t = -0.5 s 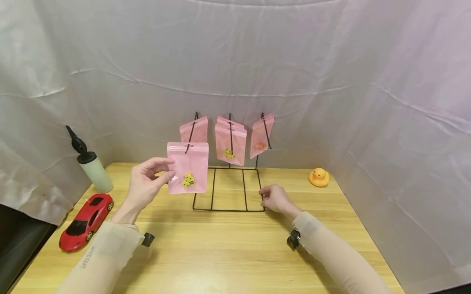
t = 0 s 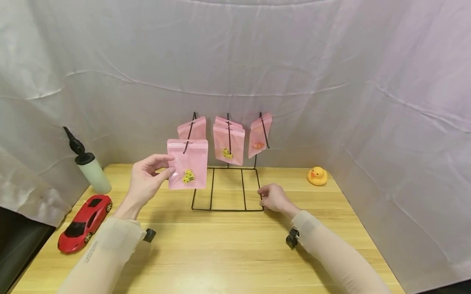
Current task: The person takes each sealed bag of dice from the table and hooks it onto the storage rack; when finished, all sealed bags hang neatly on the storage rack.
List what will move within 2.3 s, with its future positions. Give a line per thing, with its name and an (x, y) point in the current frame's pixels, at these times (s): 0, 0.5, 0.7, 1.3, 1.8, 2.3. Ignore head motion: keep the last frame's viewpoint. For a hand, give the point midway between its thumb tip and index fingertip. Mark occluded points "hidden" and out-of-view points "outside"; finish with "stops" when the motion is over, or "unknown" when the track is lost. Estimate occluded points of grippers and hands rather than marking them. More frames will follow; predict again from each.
pink sealed bag of yellow dice: (188, 164) (189, 160) (189, 158) (190, 153) (191, 151) (192, 146)
left hand: (175, 165) (177, 161) (177, 159) (178, 154) (180, 151) (182, 147)

